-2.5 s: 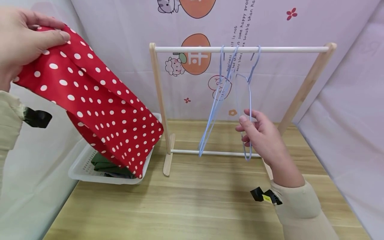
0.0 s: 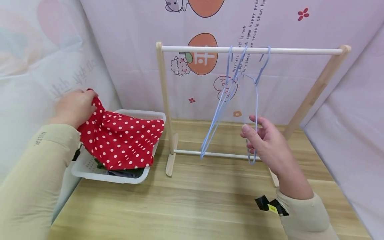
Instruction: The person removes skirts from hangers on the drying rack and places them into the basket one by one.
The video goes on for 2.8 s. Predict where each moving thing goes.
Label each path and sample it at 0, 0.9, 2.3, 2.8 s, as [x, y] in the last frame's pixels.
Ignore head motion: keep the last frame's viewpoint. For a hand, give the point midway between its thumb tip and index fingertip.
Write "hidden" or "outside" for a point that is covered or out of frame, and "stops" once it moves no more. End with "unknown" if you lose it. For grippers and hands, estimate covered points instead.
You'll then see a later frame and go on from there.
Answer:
red polka-dot skirt: [119, 138] hidden [133, 144] [132, 144]
right hand: [250, 121] [248, 124] [244, 127] [243, 128]

